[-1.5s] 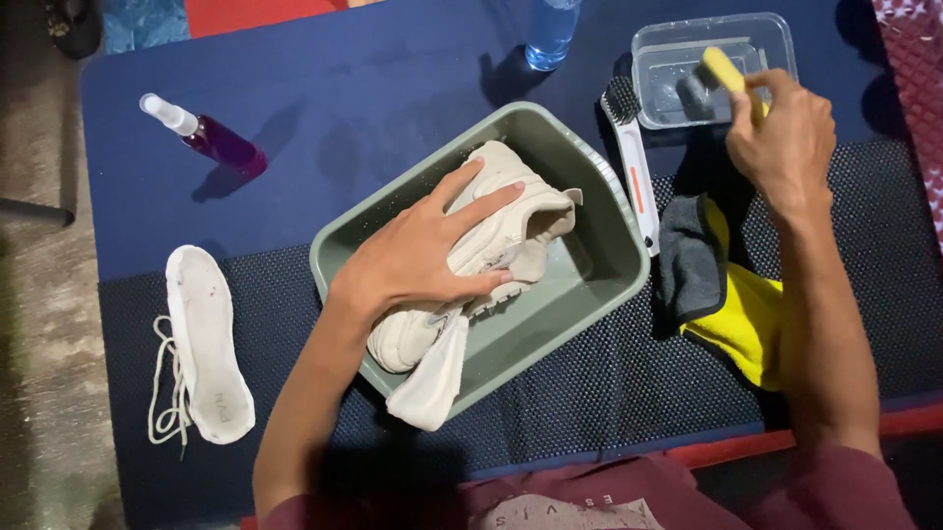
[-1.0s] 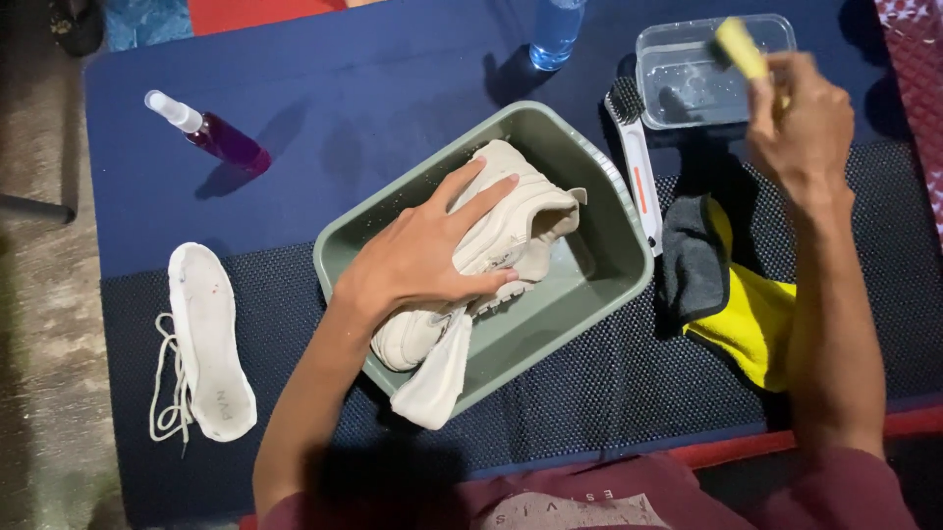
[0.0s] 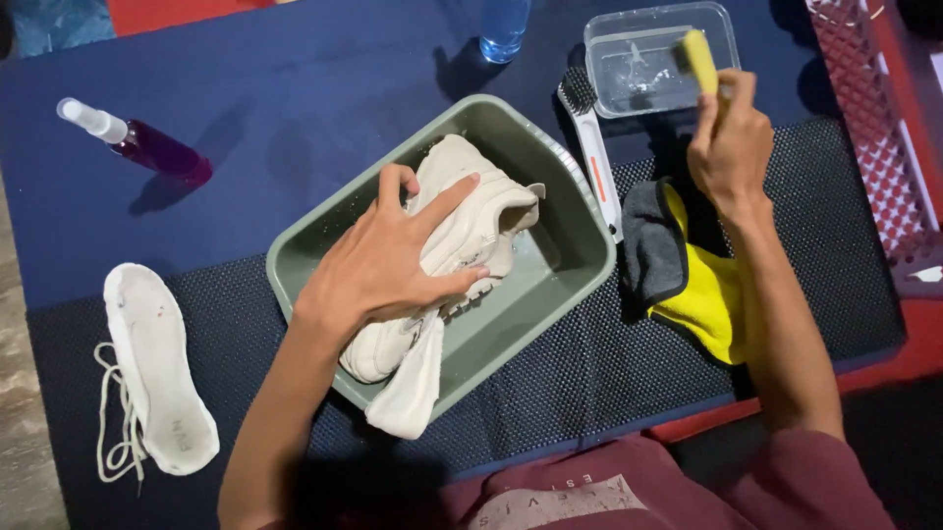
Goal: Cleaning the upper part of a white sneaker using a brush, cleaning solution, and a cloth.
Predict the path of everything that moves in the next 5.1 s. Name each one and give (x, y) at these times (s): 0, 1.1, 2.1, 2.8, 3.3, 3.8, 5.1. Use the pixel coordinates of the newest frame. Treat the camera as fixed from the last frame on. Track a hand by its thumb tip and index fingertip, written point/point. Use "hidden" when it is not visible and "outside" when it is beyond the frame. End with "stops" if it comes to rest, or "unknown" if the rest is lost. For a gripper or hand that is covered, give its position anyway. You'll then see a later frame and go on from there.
yellow cleaning brush: (706, 74) (522, 257) (514, 235) (531, 250) (526, 237) (514, 233) hidden
left hand: (481, 273)/(472, 182) (468, 255)/(470, 182) (462, 264)/(471, 187) (457, 267)/(473, 188) (466, 268)/(462, 185) (464, 263)/(461, 189) (459, 273)/(460, 190)
right hand: (704, 96)/(707, 92) (573, 292)/(515, 244) (561, 259)/(532, 229) (554, 259)/(518, 230) (572, 264)/(515, 228) (569, 247)/(511, 216) (547, 249)/(509, 227)

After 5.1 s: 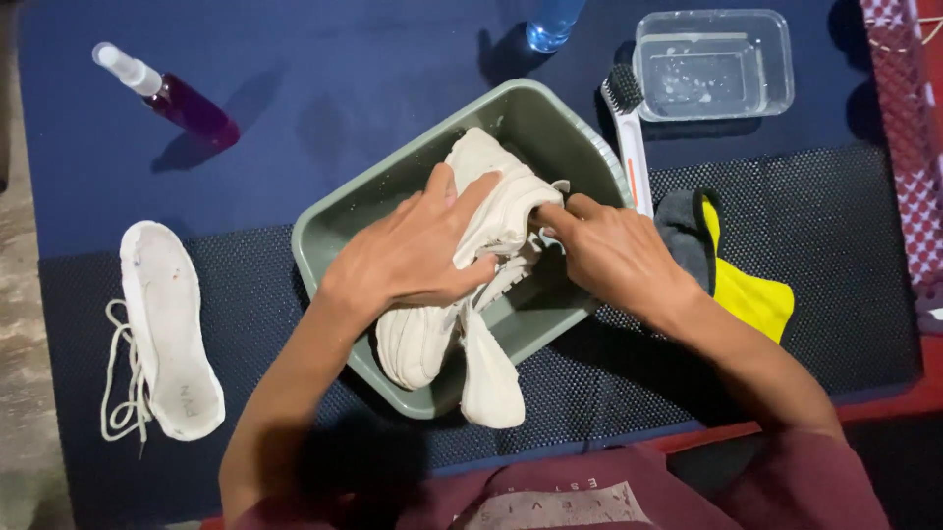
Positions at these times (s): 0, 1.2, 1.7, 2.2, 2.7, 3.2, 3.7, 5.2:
yellow cleaning brush: hidden hidden (542, 223) (549, 233) (545, 221) (541, 209) (544, 221) (554, 249)
left hand: (493, 264)/(499, 178) (478, 269)/(517, 200) (482, 262)/(518, 228) (501, 267)/(536, 213) (511, 274)/(521, 223) (509, 257)/(511, 172) (510, 259)/(517, 190) (503, 275)/(535, 182)
right hand: (581, 248)/(542, 222) (574, 250)/(553, 239) (593, 259)/(545, 218) (590, 264)/(550, 222) (589, 253)/(552, 220) (579, 250)/(543, 211) (581, 252)/(562, 236) (582, 259)/(581, 263)

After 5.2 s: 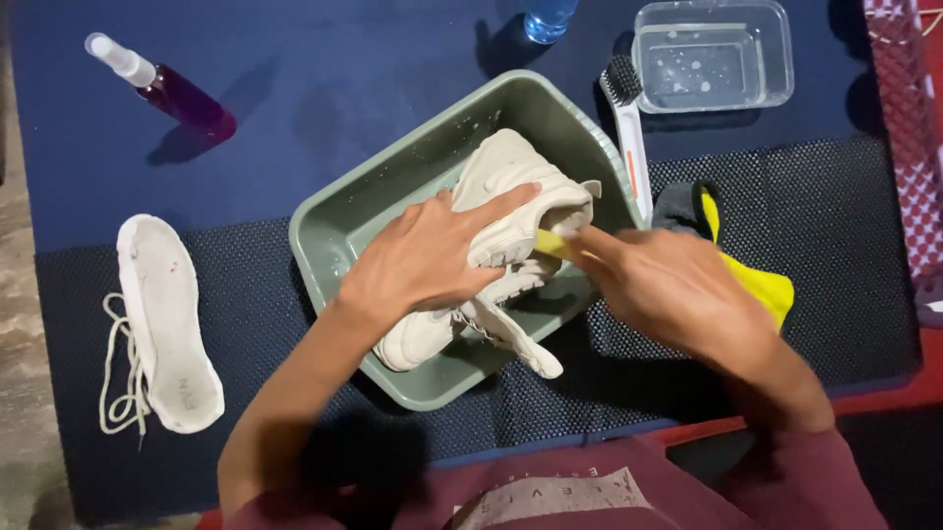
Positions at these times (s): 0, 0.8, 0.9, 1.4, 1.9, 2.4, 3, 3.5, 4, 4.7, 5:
yellow cleaning brush: (554, 244) (551, 274) (552, 267) (551, 266) (551, 255) (547, 234) (563, 235) (555, 230) (546, 223) (560, 232) (551, 227)
right hand: (582, 255)/(582, 259) (571, 286)/(569, 264) (584, 286)/(576, 263) (580, 284)/(558, 256) (583, 272)/(574, 253) (578, 252)/(578, 234) (585, 254)/(578, 230) (592, 250)/(584, 243) (580, 248)/(563, 232) (588, 254)/(572, 234) (578, 257)/(564, 237)

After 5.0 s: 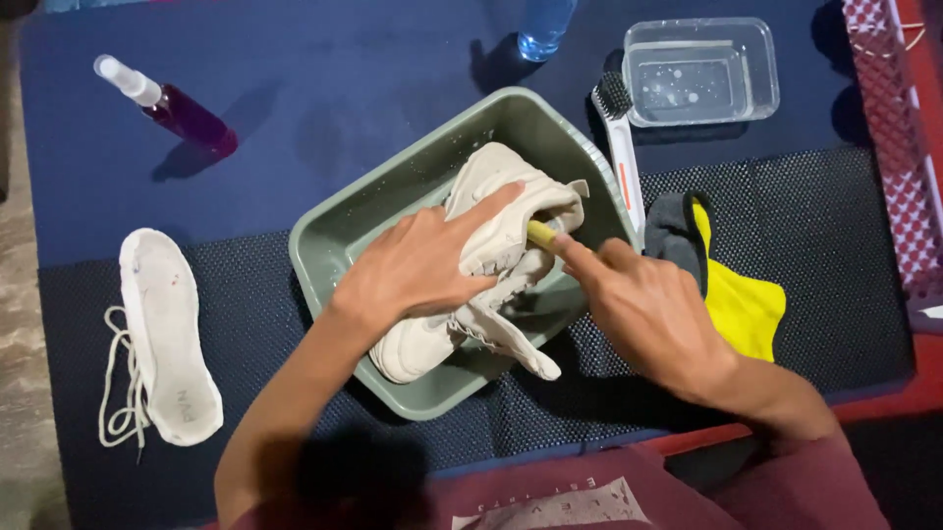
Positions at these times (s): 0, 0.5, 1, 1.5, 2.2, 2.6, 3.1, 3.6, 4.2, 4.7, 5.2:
yellow cleaning brush: (545, 236) (546, 216) (568, 227) (561, 234) (555, 229) (561, 241) (561, 241) (548, 231) (553, 222) (539, 254) (531, 226)
left hand: (501, 280)/(519, 181) (500, 284)/(520, 183) (499, 281)/(518, 180) (494, 276)/(514, 176) stops
right hand: (572, 264)/(558, 245) (568, 238)/(567, 232) (611, 259)/(598, 250) (598, 266)/(596, 259) (582, 257)/(600, 258) (580, 267)/(611, 281) (592, 253)/(621, 274) (579, 239)/(614, 244) (563, 240)/(603, 250) (555, 272)/(574, 262) (549, 250)/(559, 240)

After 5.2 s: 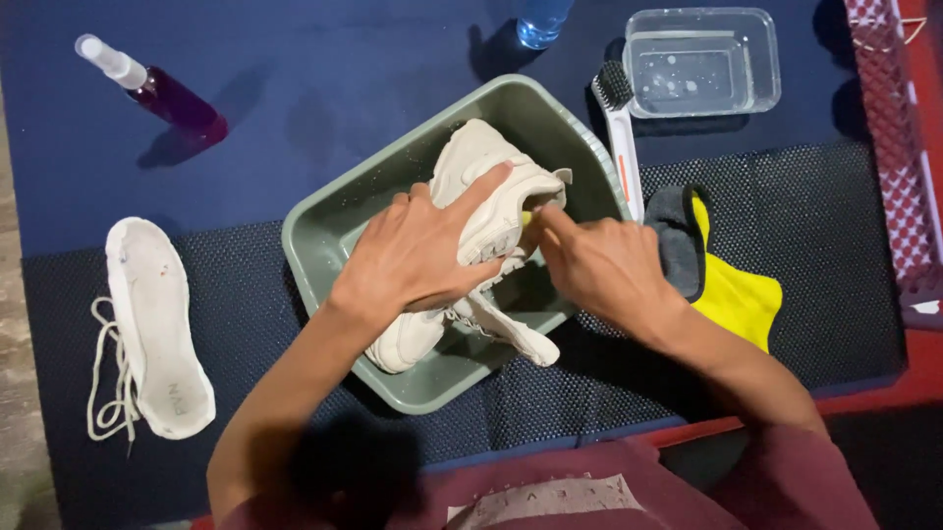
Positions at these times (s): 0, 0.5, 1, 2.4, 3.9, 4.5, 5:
yellow cleaning brush: (529, 219) (548, 250) (555, 233) (530, 240) (556, 232) (565, 227) (564, 220)
right hand: (547, 244)/(556, 234) (563, 270)/(585, 256) (593, 262)/(569, 200) (575, 248)/(536, 225) (624, 254)/(538, 223) (636, 250)/(557, 227) (633, 234)/(557, 218)

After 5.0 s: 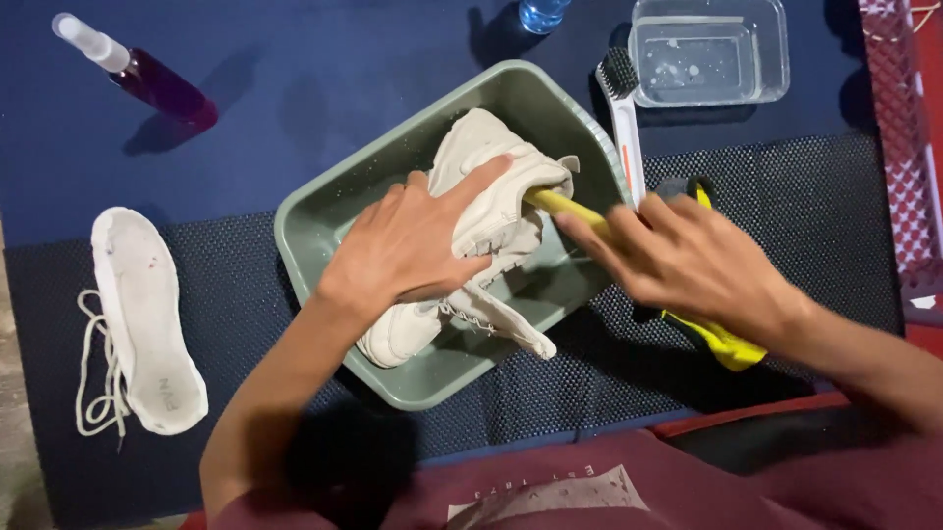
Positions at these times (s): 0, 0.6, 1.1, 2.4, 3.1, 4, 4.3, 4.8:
yellow cleaning brush: (569, 211) (556, 193) (565, 215) (552, 192) (561, 196) (560, 197) (566, 192) (575, 206)
right hand: (640, 225)/(562, 208) (612, 210)/(545, 195) (616, 272)/(570, 221) (604, 219)/(569, 196) (608, 221)/(586, 203) (595, 220)/(593, 217) (605, 220)/(600, 211) (617, 236)/(610, 224)

